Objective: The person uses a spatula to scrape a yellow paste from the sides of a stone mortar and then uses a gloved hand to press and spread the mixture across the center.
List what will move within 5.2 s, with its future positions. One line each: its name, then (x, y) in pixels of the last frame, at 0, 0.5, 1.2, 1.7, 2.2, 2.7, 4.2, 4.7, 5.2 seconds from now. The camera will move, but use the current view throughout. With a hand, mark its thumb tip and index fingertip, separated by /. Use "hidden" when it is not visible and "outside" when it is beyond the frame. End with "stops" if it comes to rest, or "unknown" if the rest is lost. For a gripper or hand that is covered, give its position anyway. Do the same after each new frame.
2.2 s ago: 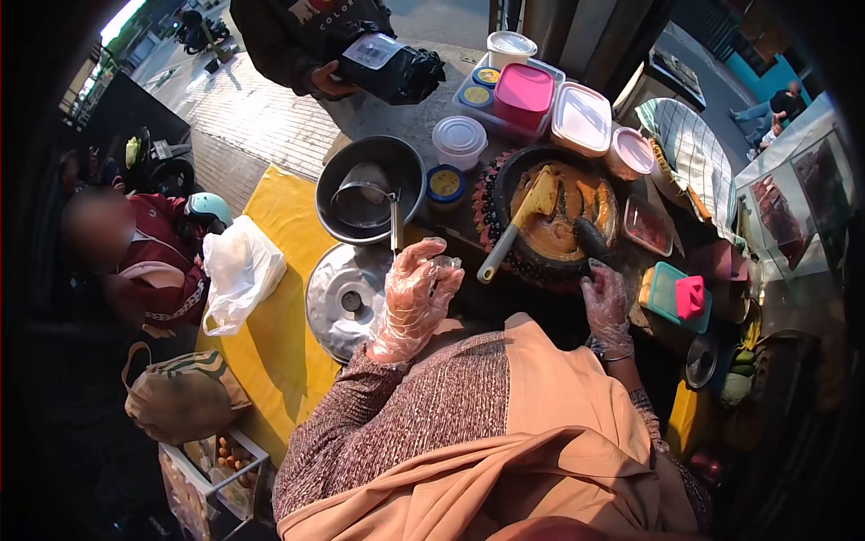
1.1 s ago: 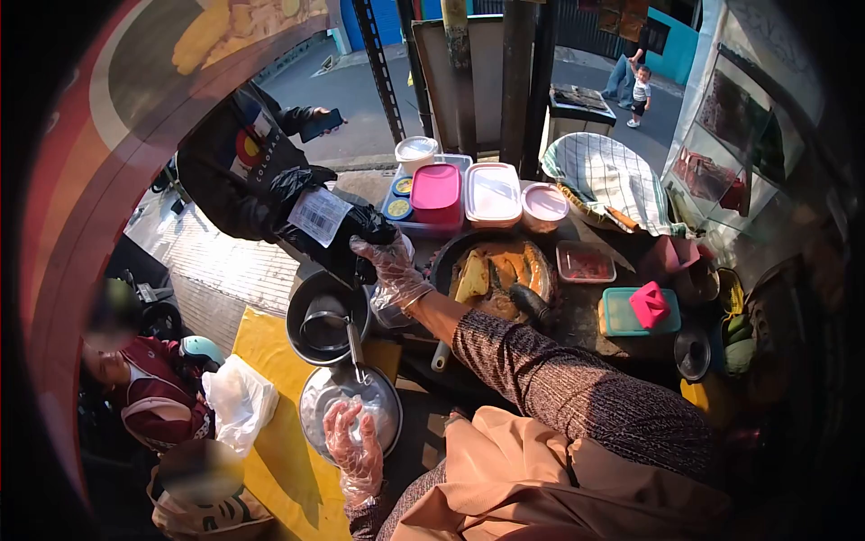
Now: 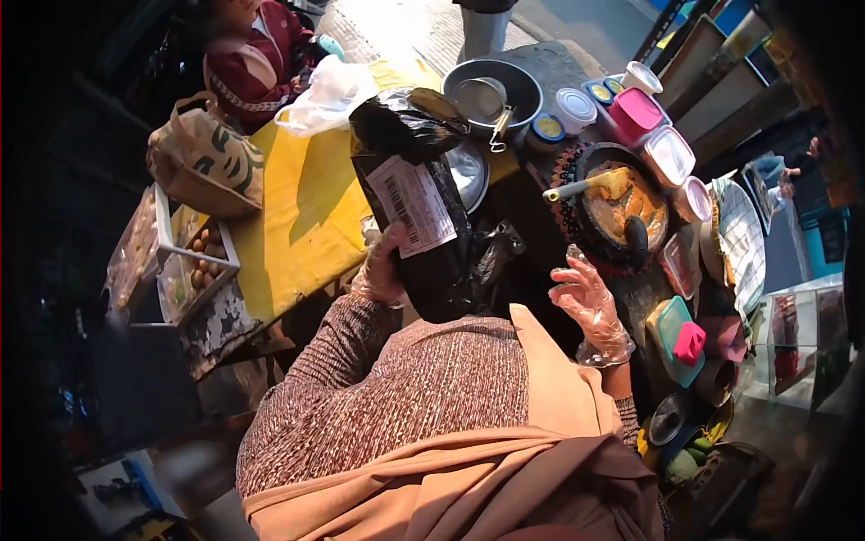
black plastic parcel with white label: (419, 210) (282, 279) (274, 259) stops
left hand: (394, 223)/(427, 212) (273, 286)/(292, 278) (268, 377)/(253, 379) (431, 488)/(432, 494) (452, 509)/(462, 512) outside outside outside outside
right hand: (561, 298)/(569, 255) (428, 286)/(424, 265) (282, 275)/(284, 269) (245, 468)/(244, 463) outside outside outside outside outside

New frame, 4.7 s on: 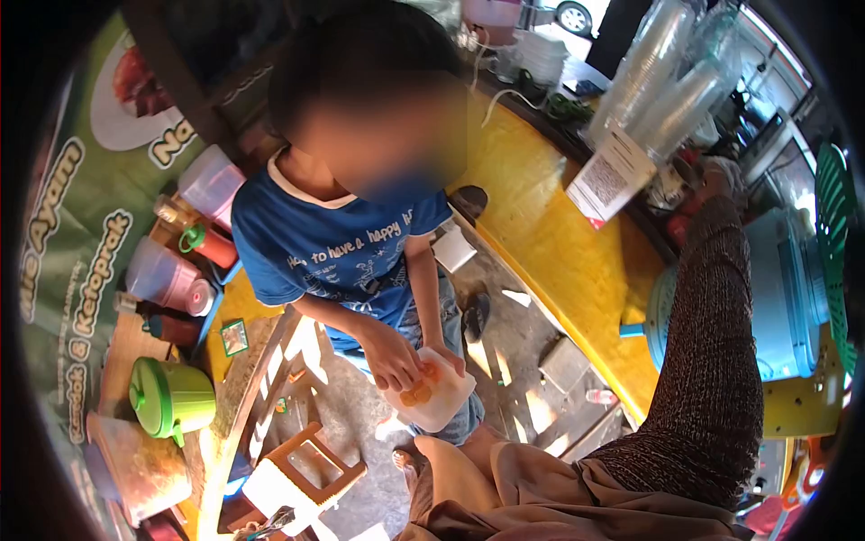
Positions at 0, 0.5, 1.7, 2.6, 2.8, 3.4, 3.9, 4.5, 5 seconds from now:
left hand: (238, 503)/(241, 498) outside unknown
right hand: (708, 164)/(724, 165) (571, 291)/(585, 265) unknown

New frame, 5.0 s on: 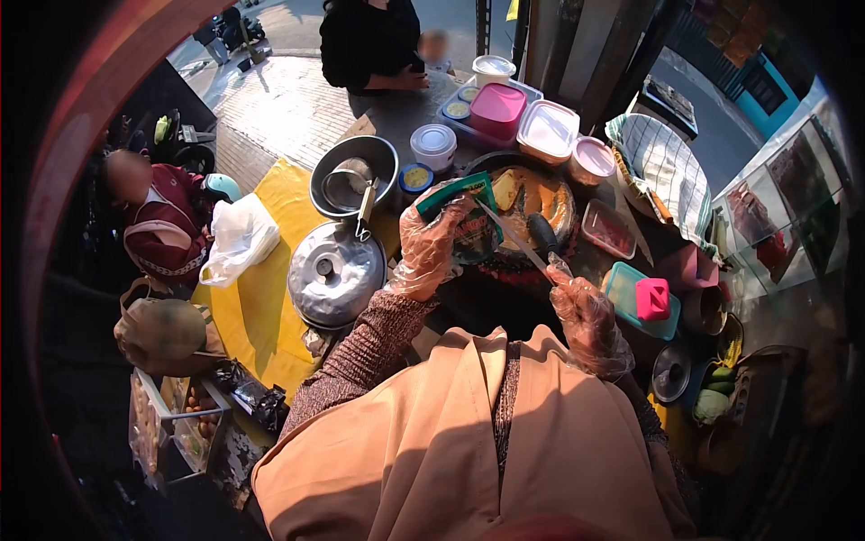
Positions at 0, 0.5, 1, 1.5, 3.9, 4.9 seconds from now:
green soy sauce pouch: (466, 216) (423, 241) (237, 438) (229, 392) (455, 177) (549, 256)
kitchen knife: (520, 243) (475, 248) (237, 425) (248, 384) (487, 211) (605, 190)
left hand: (465, 196)/(467, 185) (412, 224)/(409, 213) (216, 429)/(210, 430) (217, 386)/(210, 388) (445, 166)/(450, 159) (558, 220)/(555, 203)
right hand: (555, 289)/(553, 271) (513, 286)/(502, 264) (278, 404)/(246, 410) (304, 380)/(267, 382) (520, 269)/(513, 230) (586, 237)/(582, 230)

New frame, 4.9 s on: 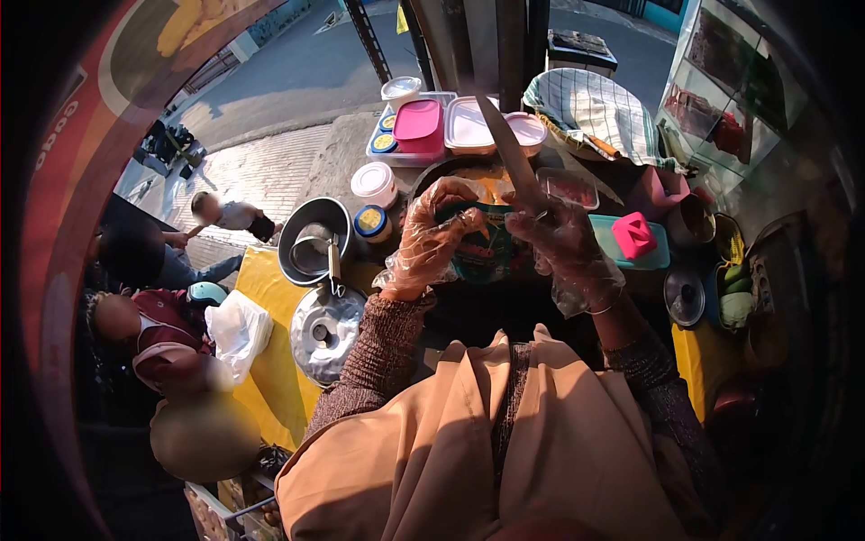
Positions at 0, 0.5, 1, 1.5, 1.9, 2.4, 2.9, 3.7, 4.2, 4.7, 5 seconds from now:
green soy sauce pouch: (489, 243) (491, 261) (516, 278) (523, 276) (532, 269) (536, 293) (540, 294) (541, 271) (528, 268) (510, 255) (496, 248)
kitchen knife: (514, 160) (488, 185) (506, 227) (559, 205) (518, 223) (523, 257) (525, 252) (521, 217) (539, 236) (548, 246) (539, 223)
left hand: (482, 208)/(475, 193) (504, 242)/(510, 235) (529, 259)/(534, 255) (523, 248)/(528, 259) (532, 251)/(534, 252) (528, 272)/(540, 262) (535, 277)/(547, 262) (528, 261)/(543, 245) (522, 245)/(530, 253) (509, 239)/(509, 246) (491, 232)/(492, 236)
right hand: (513, 211)/(510, 206) (511, 234)/(508, 228) (534, 244)/(531, 227) (564, 239)/(551, 219) (556, 263)/(534, 244) (556, 282)/(550, 248) (571, 281)/(562, 247) (579, 264)/(552, 222) (587, 247)/(588, 225) (552, 273)/(558, 256) (543, 239)/(545, 219)

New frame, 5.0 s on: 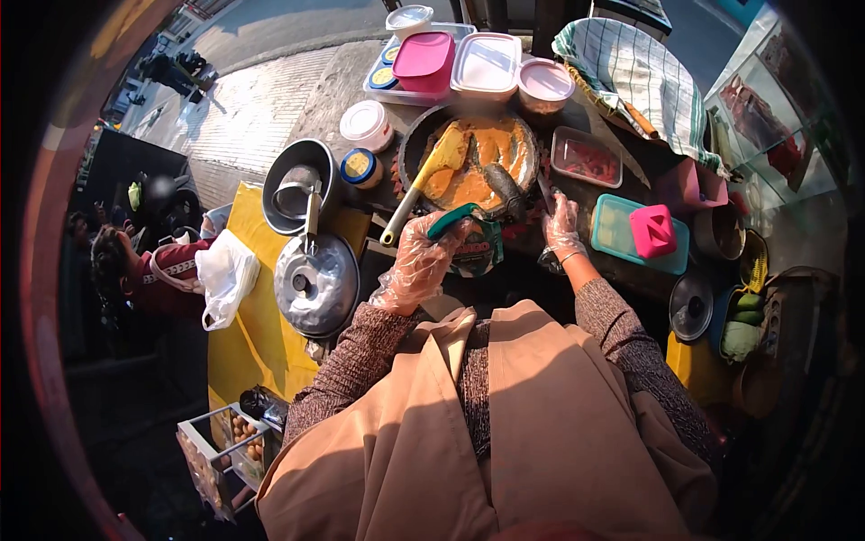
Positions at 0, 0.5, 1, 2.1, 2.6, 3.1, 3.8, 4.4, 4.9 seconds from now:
green soy sauce pouch: (472, 239) (479, 245) (494, 306) (379, 385) (402, 268) (433, 211) (456, 201) (455, 169) (449, 151)
left hand: (468, 221)/(472, 222) (493, 231)/(506, 215) (502, 300)/(506, 280) (387, 367)/(413, 360) (430, 248)/(442, 245) (465, 219)/(455, 182) (466, 209)/(477, 193) (479, 174)/(489, 167) (475, 153)/(484, 150)
right hand: (550, 209)/(555, 188) (495, 237)/(478, 213) (540, 276)/(536, 275) (434, 393)/(432, 392) (462, 254)/(449, 236) (441, 211)/(452, 205) (483, 172)/(485, 159) (476, 145)/(473, 131) (474, 129)/(467, 116)

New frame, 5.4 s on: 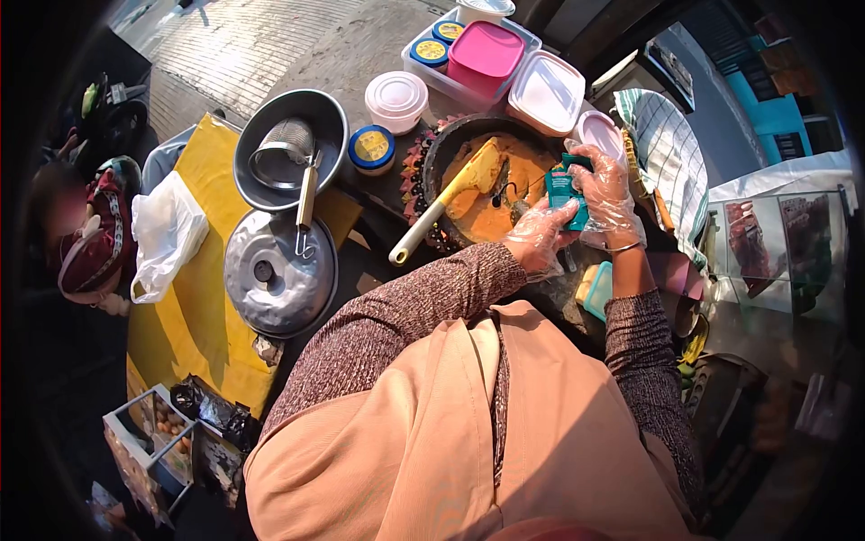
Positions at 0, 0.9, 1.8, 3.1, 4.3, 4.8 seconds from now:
green soy sauce pouch: (568, 193) (570, 181) (668, 243) (641, 246) stops
yellow spatula: (449, 195) (449, 195) (449, 195) (458, 185) (429, 187) (480, 157)
left hand: (574, 198)/(575, 191) (567, 216)/(564, 212) (416, 242)/(416, 228) (425, 252)/(418, 223) (388, 248)/(391, 206) (436, 190)/(451, 159)
right hand: (576, 164)/(574, 148) (582, 156)/(586, 143) (683, 235)/(688, 235) (589, 242)/(601, 232) (522, 218)/(536, 192) (519, 222)/(533, 202)

